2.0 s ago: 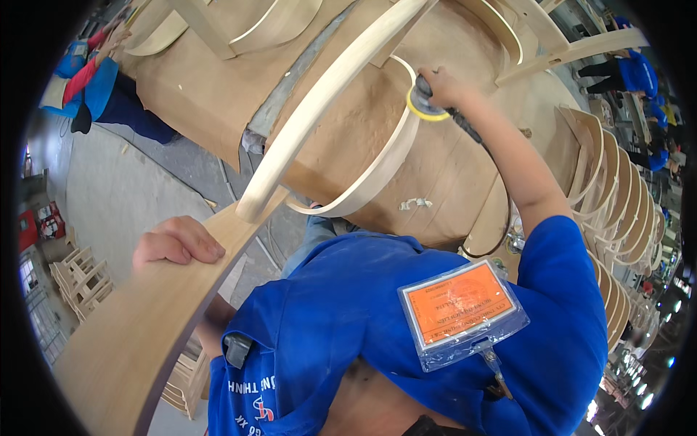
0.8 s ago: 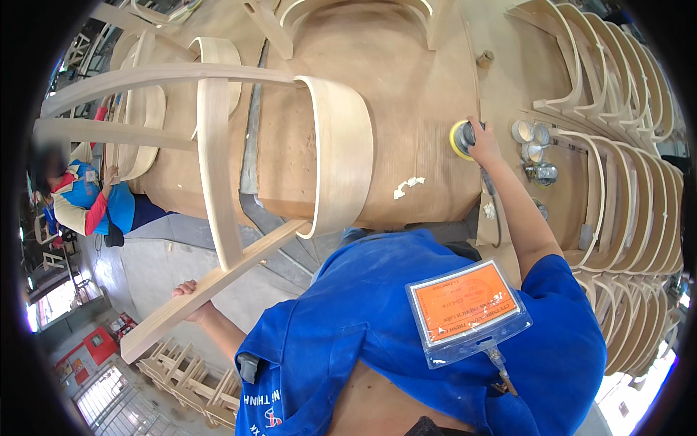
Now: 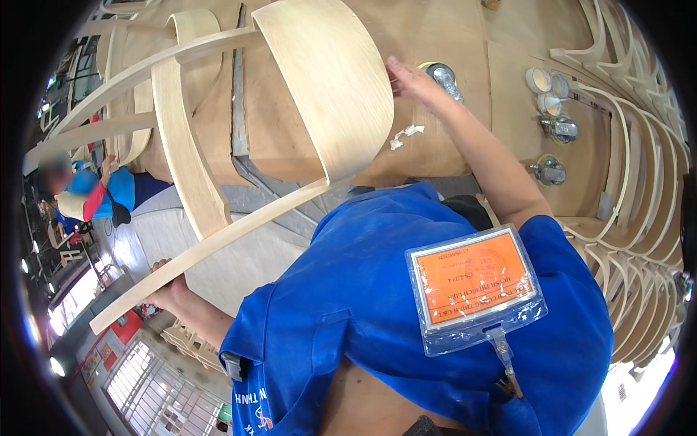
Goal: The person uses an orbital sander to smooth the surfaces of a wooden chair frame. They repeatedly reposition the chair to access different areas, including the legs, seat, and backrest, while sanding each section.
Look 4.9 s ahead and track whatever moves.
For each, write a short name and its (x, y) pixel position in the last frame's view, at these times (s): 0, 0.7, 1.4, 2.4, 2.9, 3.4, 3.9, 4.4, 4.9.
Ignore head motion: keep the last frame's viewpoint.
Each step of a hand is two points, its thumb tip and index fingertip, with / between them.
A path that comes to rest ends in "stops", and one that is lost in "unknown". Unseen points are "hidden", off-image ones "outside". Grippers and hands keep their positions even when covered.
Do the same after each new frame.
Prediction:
wooden chair frame with curved backrest: (185, 150) (176, 131) (205, 138) (179, 128) (186, 185) (197, 215) (217, 204) (221, 205) (210, 237)
left hand: (135, 295)/(154, 277) (90, 294)/(94, 259) (161, 319)/(171, 284) (200, 223)/(203, 211) (151, 166)/(154, 148) (166, 201)/(169, 184) (178, 210)/(177, 195) (172, 216)/(179, 201) (176, 229)/(181, 212)
right hand: (381, 67)/(382, 67) (374, 24)/(371, 28) (379, 13)/(372, 28) (427, 86)/(441, 67) (442, 153)/(455, 134) (452, 160)/(452, 155) (439, 105)/(444, 99) (428, 133)/(430, 116) (410, 97)/(401, 89)

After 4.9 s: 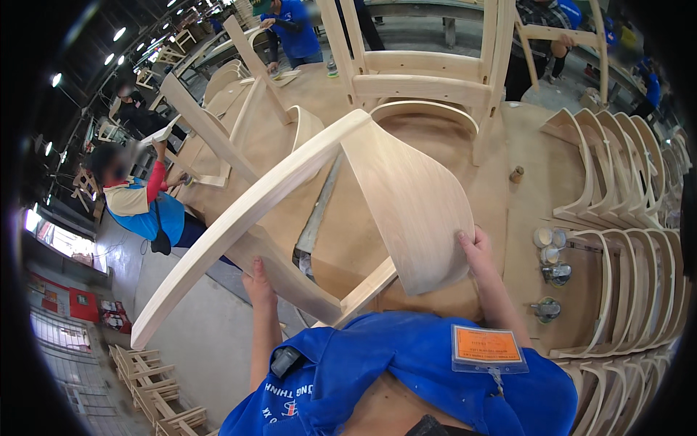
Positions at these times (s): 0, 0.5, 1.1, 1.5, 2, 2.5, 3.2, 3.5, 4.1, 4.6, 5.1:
wooden chair frame with curved backrest: (285, 278) (250, 230) (245, 197) (208, 222) (240, 265) (236, 291) (346, 284) (351, 272) (392, 270) (446, 267) (442, 294)
left hand: (255, 257)/(257, 252) (216, 217)/(229, 191) (257, 189)/(270, 196) (160, 195)/(151, 181) (187, 295)/(192, 252) (296, 321)/(277, 286) (173, 259)/(162, 257) (191, 256)/(177, 239) (234, 279)/(212, 260) (357, 338)/(278, 328) (351, 371)/(303, 372)
right hand: (459, 232)/(453, 229) (548, 239)/(557, 210) (347, 142)/(450, 100) outside outside (151, 179)/outside (520, 52)/outside (555, 47)/(571, 20) (612, 118)/(622, 109) (623, 201)/(628, 191) (611, 267)/(620, 257)

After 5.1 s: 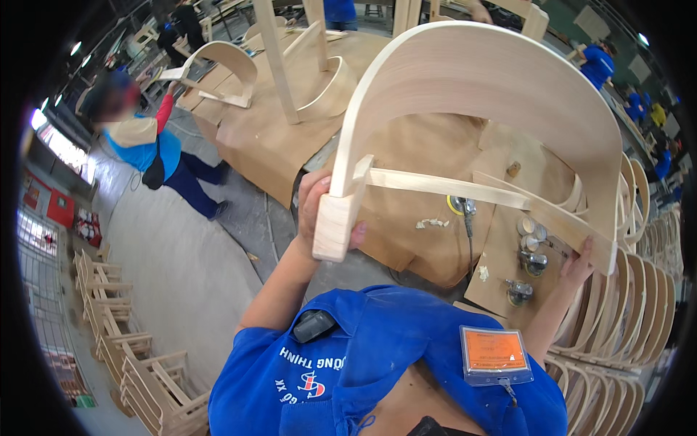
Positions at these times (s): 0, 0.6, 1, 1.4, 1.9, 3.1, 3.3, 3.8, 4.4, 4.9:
orbital sander with yellow pad: (462, 205) (462, 205) (462, 205) (462, 205) (462, 205) (416, 300) (442, 350) (509, 269) (499, 266) (568, 284)
wooden chair frame with curved backrest: (446, 187) (422, 221) (419, 227) (431, 210) (441, 147) (422, 203) (414, 226) (394, 238) (389, 236) (388, 234)
left hand: (361, 218)/(330, 179) (313, 283)/(302, 252) (301, 286)/(295, 265) (294, 236)/(273, 202) (309, 99)/(286, 80) (293, 215)/(278, 193) (301, 252)/(284, 228) (306, 264)/(287, 244) (306, 263)/(289, 241) (303, 255)/(287, 235)
right hand: (588, 238)/(596, 238) (494, 318)/(497, 315) (481, 324)/(487, 322) (516, 294)/(525, 290) (490, 227)/(502, 220) (420, 313)/(436, 282) (450, 359)/(493, 329) (530, 259)/(567, 205) (525, 260)/(559, 200) (576, 283)/(615, 248)

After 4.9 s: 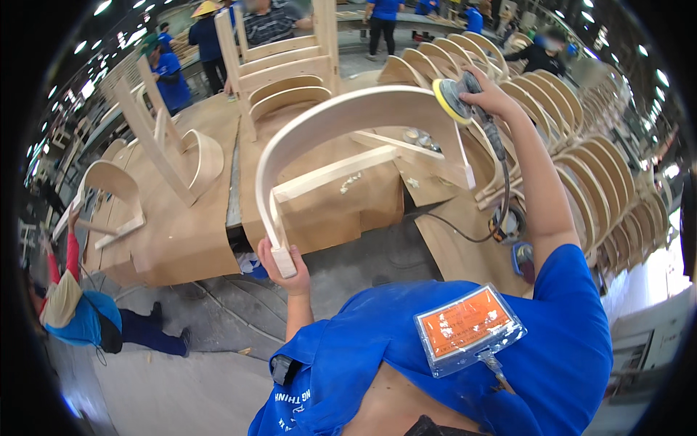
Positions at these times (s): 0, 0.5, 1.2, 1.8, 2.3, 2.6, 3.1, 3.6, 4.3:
orbital sander with yellow pad: (456, 98) (504, 133) (349, 173) (338, 165) stops
wooden chair frame with curved backrest: (335, 171) (347, 132) (345, 65) (312, 40) (297, 38) (355, 42) (380, 107) (383, 122) (326, 123)
left hand: (291, 247)/(267, 239) (262, 159)/(237, 150) (263, 38)/(240, 30) (309, 10)/outside (346, 6)/outside (293, 63)/(292, 61) (392, 104)/(396, 122) (381, 108)/(382, 121) (319, 104)/(311, 114)
right hand: (462, 98)/(464, 66) (510, 147)/(517, 110) (353, 179)/(345, 165) (327, 143)/(318, 120) (292, 62)/(303, 40) (343, 50)/(351, 29) (403, 105)/(408, 64) (456, 160)/(448, 146) (485, 118)/(470, 116)

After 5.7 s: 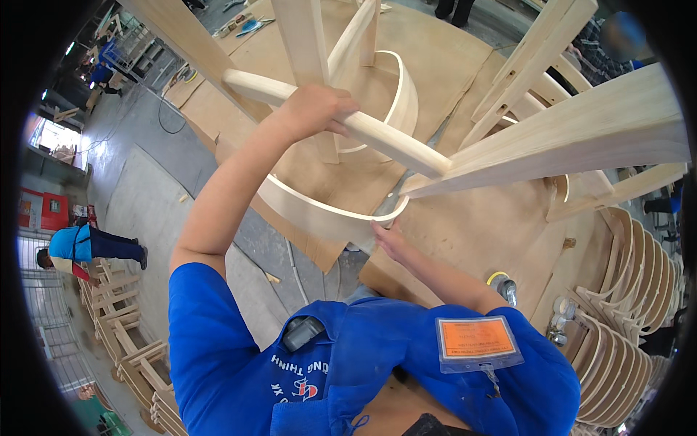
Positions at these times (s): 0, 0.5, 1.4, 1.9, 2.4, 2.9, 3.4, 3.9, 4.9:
wooden chair frame with curved backrest: (343, 120) (298, 105) (289, 79) (321, 55) (320, 57) (318, 59) (312, 65) (326, 57) (402, 44)
wooden chair frame with curved backrest: (351, 38) (351, 38) (351, 38) (349, 20) (318, 16) (316, 7) stops
left hand: (345, 131)/(350, 113) (326, 128)/(327, 106) (321, 75)/(293, 66) (307, 11)/(290, 17) (275, 8)/(263, 19) (268, 51)/(229, 50) (211, 88)/(203, 90) (219, 66)/(213, 71) (624, 184)/(619, 146)
right hand: (372, 223)/(394, 211) (372, 209)/(392, 195) (409, 151)/(422, 131) (415, 151)/(427, 134) unknown

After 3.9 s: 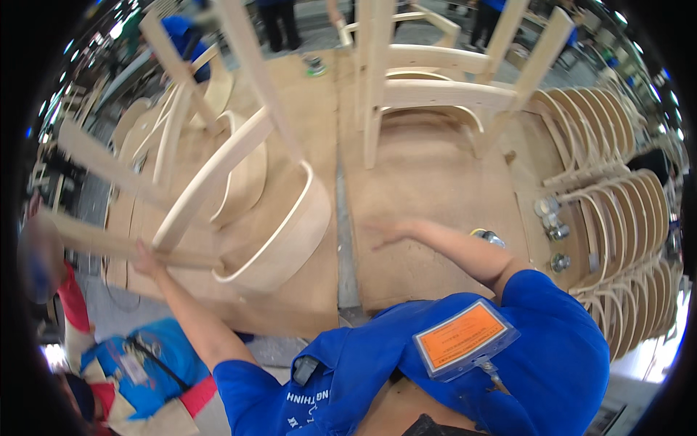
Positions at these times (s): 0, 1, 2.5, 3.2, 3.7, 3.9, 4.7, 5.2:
orbital sander with yellow pad: (488, 239) (487, 246) (454, 252) (441, 277) (441, 287) (442, 243) (449, 236) (415, 165)
wooden chair frame with curved backrest: (212, 174) (233, 155) stops
wooden chair frame with curved backrest: (446, 96) (481, 95) (436, 255) (464, 245) (439, 244) (436, 243) (428, 219) (424, 222)
left hand: (138, 238)/(137, 244) (520, 82)/(494, 54) (432, 403)/(430, 316) (435, 381)/(420, 318) (414, 378)/(394, 360) (411, 374)/(397, 363) (420, 371)/(406, 366) (425, 373)/(409, 368)
right hand: (370, 251)/(360, 223) (483, 254)/(476, 235) (454, 259)/(434, 248) (439, 278)/(419, 265) (437, 287)/(419, 279) (441, 240)/(423, 230) (451, 234)/(429, 224) (418, 162)/(398, 149)

